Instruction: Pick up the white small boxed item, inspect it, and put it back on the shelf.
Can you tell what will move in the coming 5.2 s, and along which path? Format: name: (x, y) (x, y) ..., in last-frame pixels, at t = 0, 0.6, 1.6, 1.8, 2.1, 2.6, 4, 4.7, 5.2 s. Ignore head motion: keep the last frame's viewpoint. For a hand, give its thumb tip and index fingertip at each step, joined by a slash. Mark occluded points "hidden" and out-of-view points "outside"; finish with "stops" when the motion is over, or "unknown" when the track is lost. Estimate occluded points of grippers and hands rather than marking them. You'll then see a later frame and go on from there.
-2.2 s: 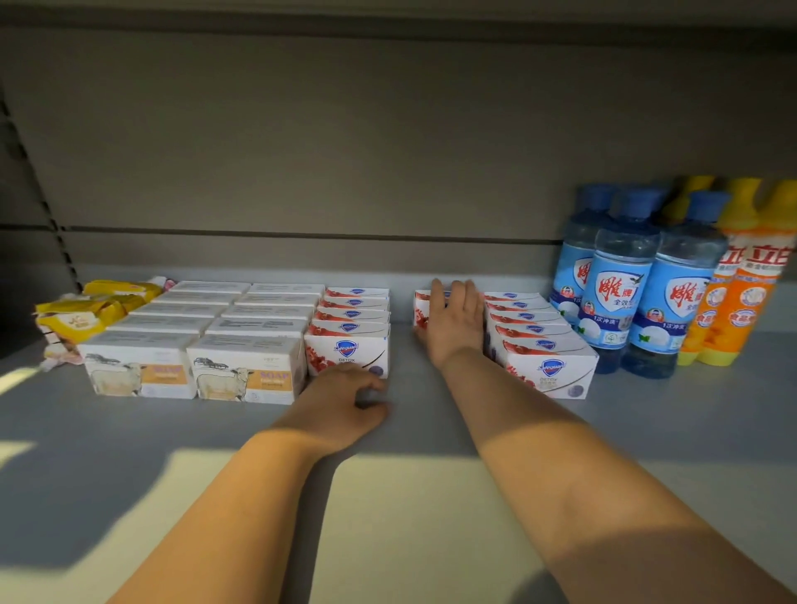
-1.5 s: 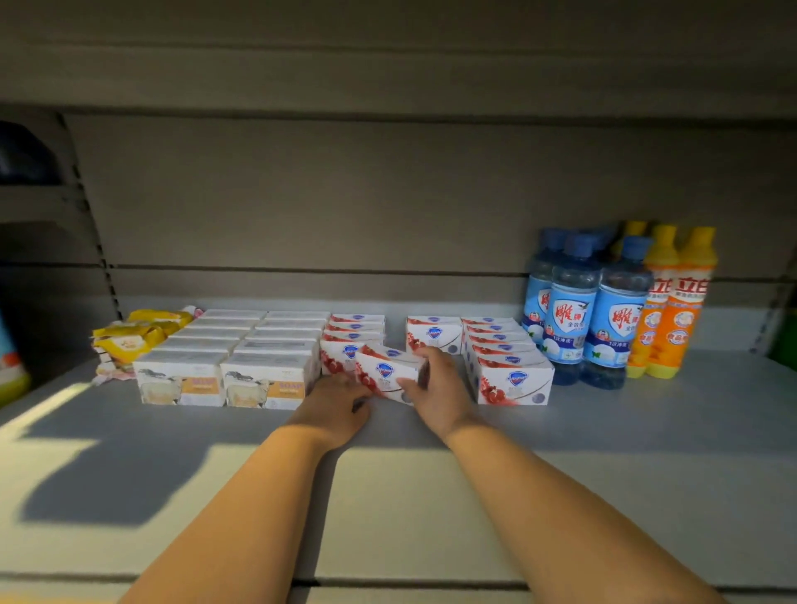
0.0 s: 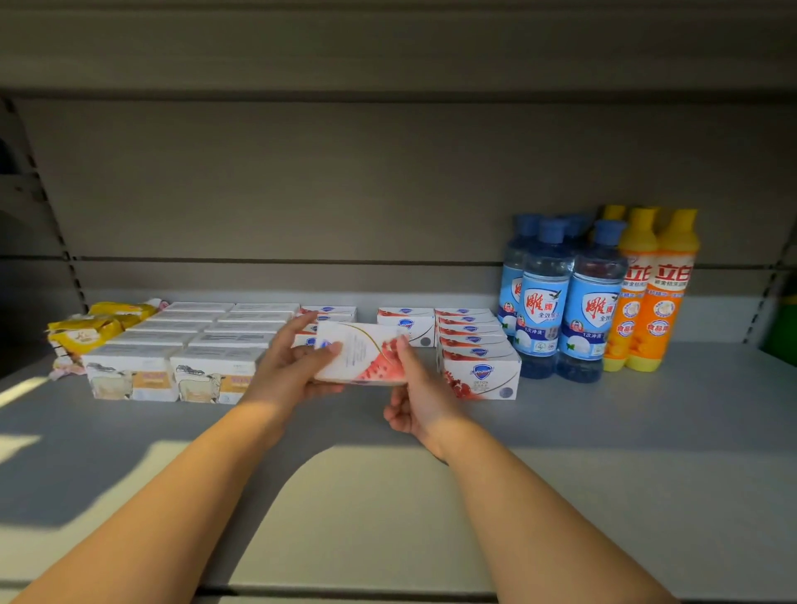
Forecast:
white soap box with red pomegranate print: (361, 354) (372, 360) (331, 363) (332, 354) (342, 355) (378, 337) (349, 353) (371, 386) (363, 389)
left hand: (335, 347)/(326, 315) (336, 333)/(346, 339) (356, 382)/(383, 396) (348, 364)/(368, 373) (316, 323)/(334, 330) (333, 342)/(321, 299) (341, 364)/(329, 309) (362, 411)/(364, 388) (360, 414)/(344, 395)
right hand: (394, 334)/(376, 373) (377, 352)/(382, 352) (307, 392)/(341, 310) (323, 390)/(356, 309) (345, 394)/(377, 330) (408, 329)/(346, 383) (346, 393)/(361, 349) (390, 394)/(381, 350) (362, 403)/(362, 348)

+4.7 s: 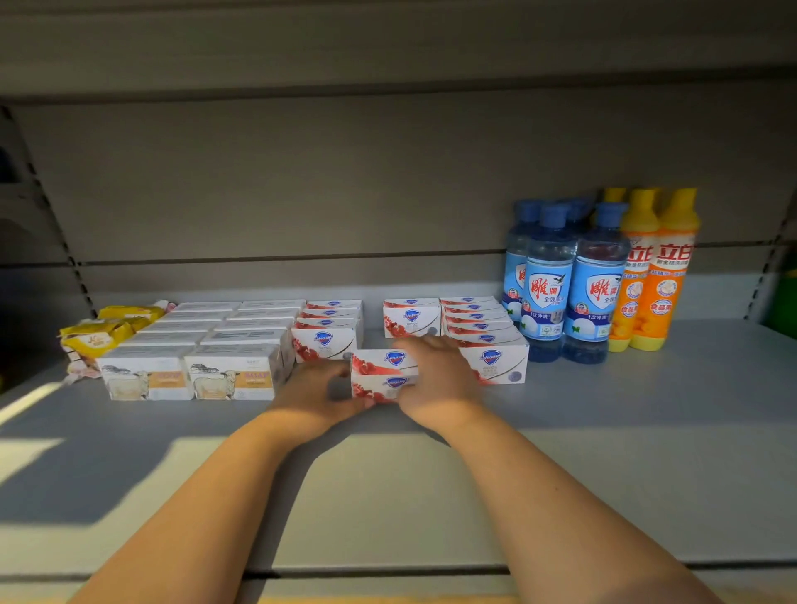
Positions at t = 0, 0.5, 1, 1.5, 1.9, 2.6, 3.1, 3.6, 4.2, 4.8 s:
white soap box with red pomegranate print: (385, 375) (376, 379) (385, 343) (396, 326) (397, 327) (419, 326) stops
white soap box with red pomegranate print: (324, 342) (324, 342) (324, 342) (324, 342) (324, 342) (324, 342) (369, 335) (394, 384) (390, 368) (401, 373)
left hand: (375, 400)/(376, 378) (374, 403)/(356, 386) (368, 407)/(346, 385) (368, 407)/(348, 381) (368, 407)/(349, 385) (367, 408)/(348, 382) (366, 390)/(342, 377) (377, 421)/(382, 343) (352, 337)/(385, 356) (397, 398)/(384, 360)
right hand: (402, 383)/(390, 340) (375, 393)/(372, 340) (381, 351)/(380, 312) (382, 330)/(402, 301) (383, 329)/(394, 302) (337, 349)/(339, 309) (378, 351)/(392, 316) (411, 372)/(403, 365) (394, 386)/(405, 361) (427, 339)/(392, 384)

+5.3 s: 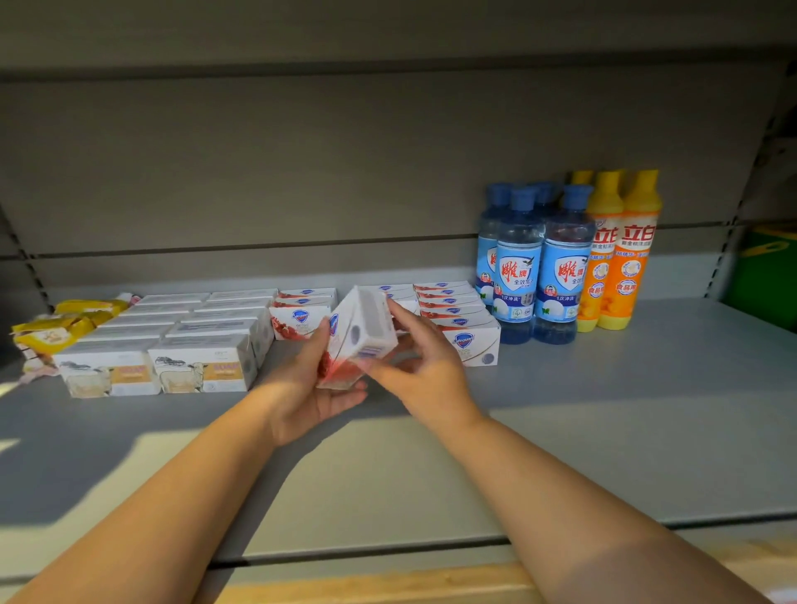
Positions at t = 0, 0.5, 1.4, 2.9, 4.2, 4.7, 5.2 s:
white soap box with red pomegranate print: (356, 336) (358, 343) (368, 335) (356, 387) (401, 326) (400, 325) (376, 318)
left hand: (336, 321)/(370, 341) (346, 338)/(372, 347) (333, 317)/(351, 320) (348, 395)/(337, 372) (385, 330)/(370, 299) (388, 328)/(359, 285) (321, 333)/(315, 287)
right hand: (354, 360)/(379, 301) (335, 382)/(382, 287) (394, 323)/(342, 389) (376, 400)/(391, 374) (382, 405)/(396, 380) (386, 405)/(393, 381) (386, 400)/(388, 382)

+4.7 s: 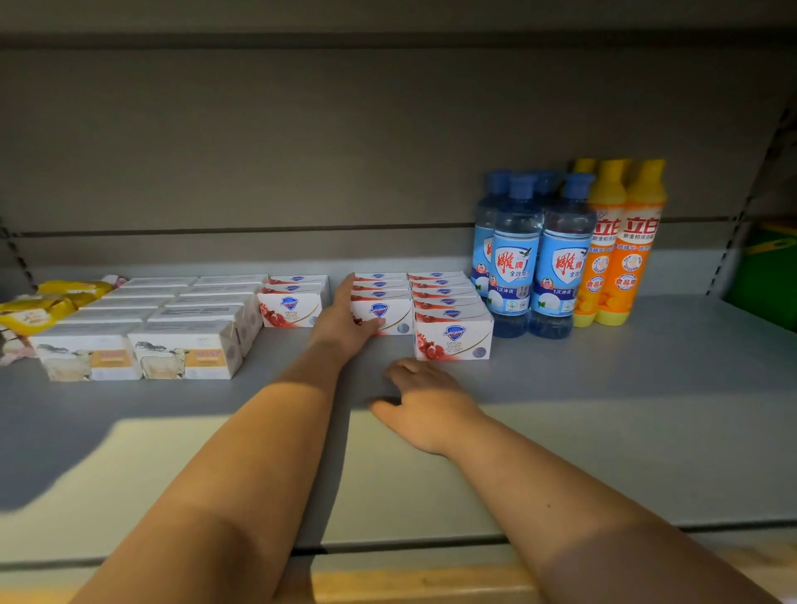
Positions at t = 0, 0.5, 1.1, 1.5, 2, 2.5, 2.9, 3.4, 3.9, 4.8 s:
white soap box with red pomegranate print: (381, 315) (348, 305) stops
white soap box with red pomegranate print: (290, 308) (290, 308) (306, 304) (382, 330) (414, 335) (396, 329) (386, 342) (407, 334) (399, 333) (397, 330)
left hand: (379, 318)/(351, 273) (310, 321)/(305, 274) (322, 277)/(289, 289) (364, 306)/(371, 328) (391, 350)/(381, 295) (386, 319)/(384, 315) (374, 318)/(383, 340) (390, 328)/(385, 303) (370, 315)/(382, 323) (378, 328)/(398, 356)
right hand: (372, 397)/(381, 372) (372, 392)/(376, 373) (377, 390)/(379, 371) (381, 359)/(403, 312) (439, 314)/(430, 323) (443, 305)/(403, 344) (386, 370)/(412, 294) (436, 304)/(411, 332) (392, 363)/(415, 304) (375, 359)/(401, 306)

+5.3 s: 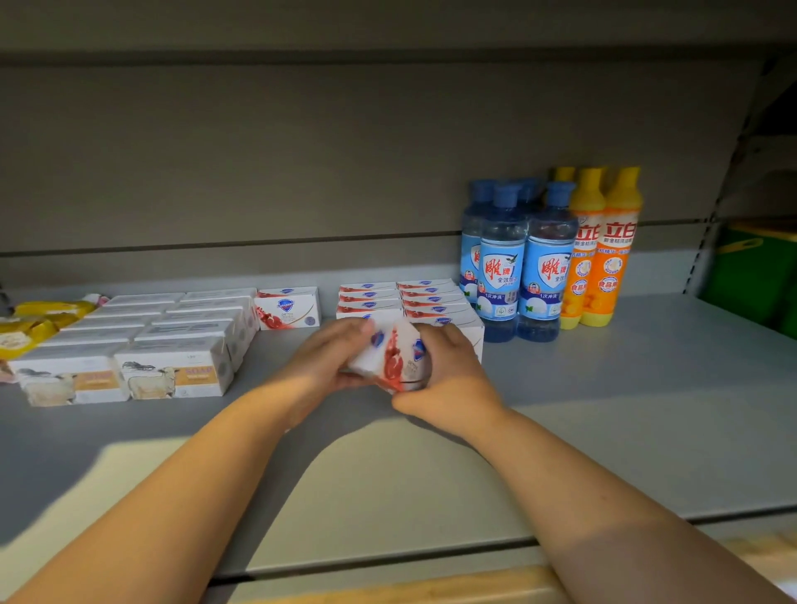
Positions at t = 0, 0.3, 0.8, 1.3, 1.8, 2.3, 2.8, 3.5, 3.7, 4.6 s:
white soap box with red pomegranate print: (391, 351) (374, 337) (370, 338) (414, 339) (356, 339) (309, 345) (336, 350) (372, 333) (376, 333) (356, 328)
left hand: (376, 328)/(390, 327) (357, 325)/(381, 329) (358, 324)/(384, 342) (376, 344)/(381, 324) (359, 322)/(359, 325) (318, 324)/(314, 346) (336, 364)/(327, 336) (370, 338)/(349, 307) (374, 337)/(348, 305) (309, 322)/(302, 282)
right hand: (391, 396)/(398, 326) (377, 373)/(412, 299) (373, 376)/(410, 288) (414, 345)/(428, 307) (385, 375)/(391, 349) (390, 368)/(391, 381) (392, 395)/(388, 377) (390, 395)/(381, 375) stops

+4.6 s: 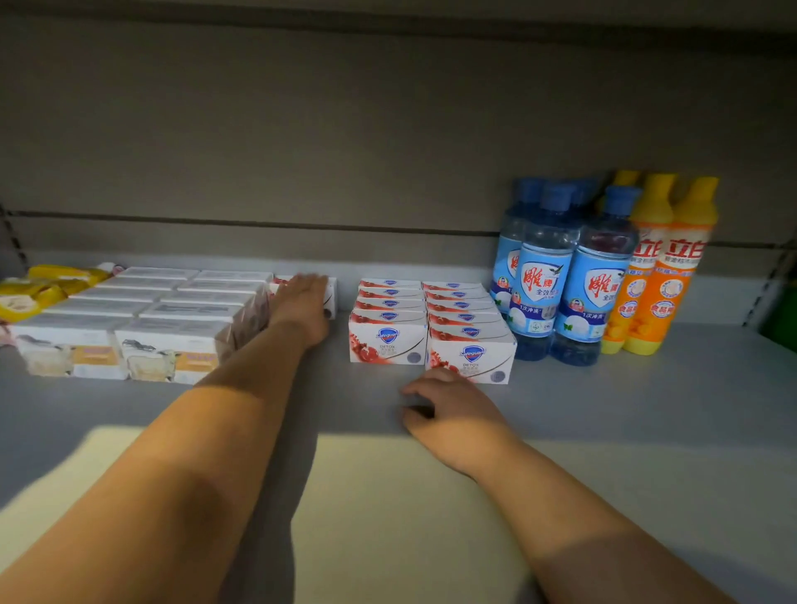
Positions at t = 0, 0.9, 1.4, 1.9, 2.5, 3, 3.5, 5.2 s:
white soap box with red pomegranate print: (304, 296) (298, 299) (402, 342) (426, 359) (410, 366) (409, 346) (412, 352) (437, 339)
left hand: (324, 315)/(321, 272) (271, 283)/(267, 300) (385, 322)/(389, 313) (414, 344)/(417, 339) (399, 331)/(418, 334) (395, 331)/(396, 302) (379, 304)/(401, 312) (416, 349)/(427, 348)
right hand: (401, 404)/(394, 379) (407, 402)/(403, 383) (409, 377)/(421, 339) (452, 334)/(453, 335) (433, 374)/(431, 340) (429, 350)/(430, 340) (409, 382)/(435, 334) (416, 355)/(426, 326)

